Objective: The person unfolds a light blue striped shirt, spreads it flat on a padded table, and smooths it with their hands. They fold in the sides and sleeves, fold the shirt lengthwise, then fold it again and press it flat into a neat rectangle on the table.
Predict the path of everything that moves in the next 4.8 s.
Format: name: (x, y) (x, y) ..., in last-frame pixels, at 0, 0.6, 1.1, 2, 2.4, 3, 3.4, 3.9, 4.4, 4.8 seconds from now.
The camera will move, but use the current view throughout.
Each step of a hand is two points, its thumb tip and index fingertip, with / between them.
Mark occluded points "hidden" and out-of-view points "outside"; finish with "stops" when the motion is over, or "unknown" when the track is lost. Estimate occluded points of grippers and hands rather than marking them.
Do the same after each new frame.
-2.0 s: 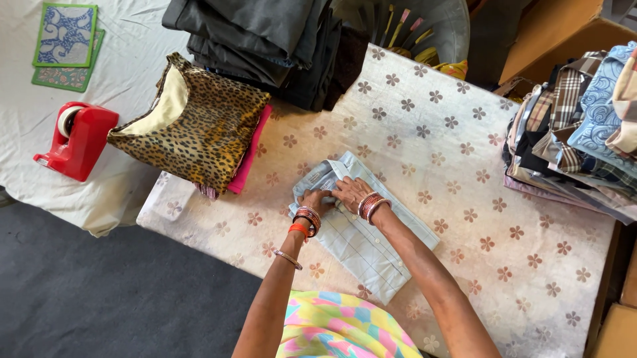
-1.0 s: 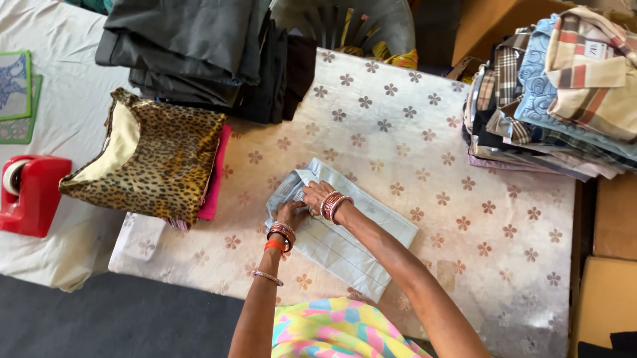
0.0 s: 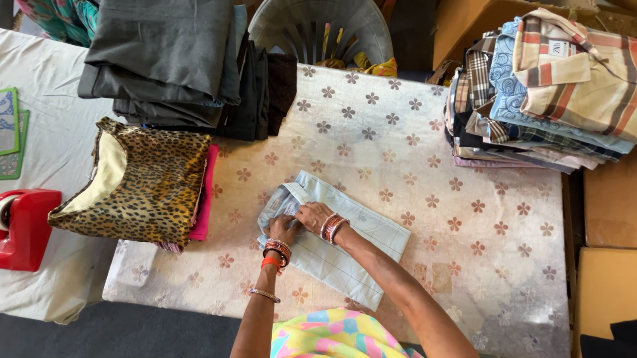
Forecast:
left hand: (301, 223)/(295, 218) (300, 224)/(298, 217) (300, 223)/(297, 217) (289, 215)/(287, 211) (292, 218)/(284, 211) (287, 227)/(285, 215) (292, 225)/(287, 218) (290, 219)/(286, 213) (288, 220)/(288, 213) (291, 221)/(285, 222)
right hand: (305, 221)/(301, 217) (306, 223)/(303, 224) (304, 218)/(299, 207) (317, 259)/(320, 230) (317, 259)/(320, 230) (317, 261)/(320, 232) (317, 261)/(320, 232) (314, 259)/(320, 233) (304, 249)/(300, 226) (304, 249)/(301, 226)

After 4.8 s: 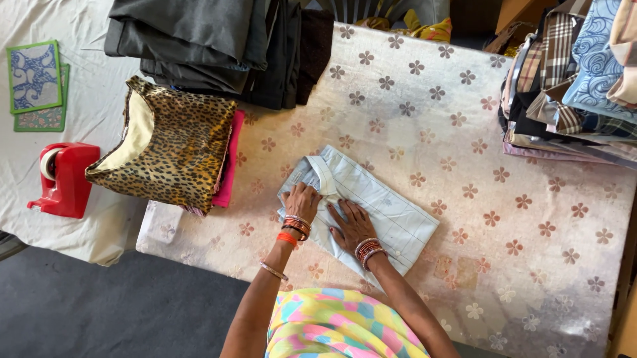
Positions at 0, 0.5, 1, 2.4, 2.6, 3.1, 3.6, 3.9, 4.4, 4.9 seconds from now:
left hand: (321, 197)/(315, 197) (321, 195)/(313, 192) (318, 197)/(316, 187) (336, 208)/(340, 183) (335, 208)/(339, 183) (337, 209)/(334, 181) (337, 214)/(334, 187) (336, 213)/(334, 185) stops
right hand: (332, 228)/(331, 204) (334, 230)/(332, 206) (328, 235)/(324, 202) (361, 226)/(374, 198) (400, 227)/(412, 203) (407, 224)/(421, 201) (332, 168)/(321, 147) (318, 139)/(317, 117) (346, 193)/(345, 167) (435, 221)/(438, 198)

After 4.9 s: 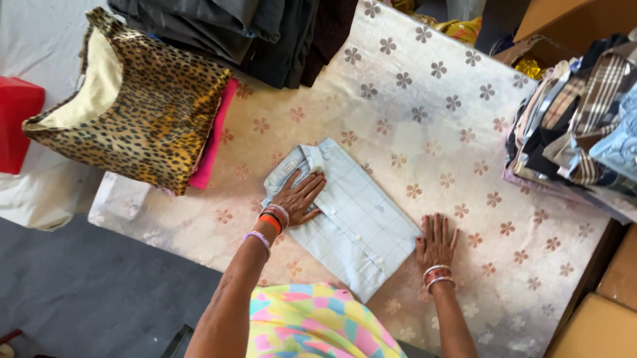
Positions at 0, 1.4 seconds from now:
left hand: (320, 210)/(323, 181) (292, 244)/(307, 221)
right hand: (420, 236)/(429, 214) (359, 284)/(383, 268)

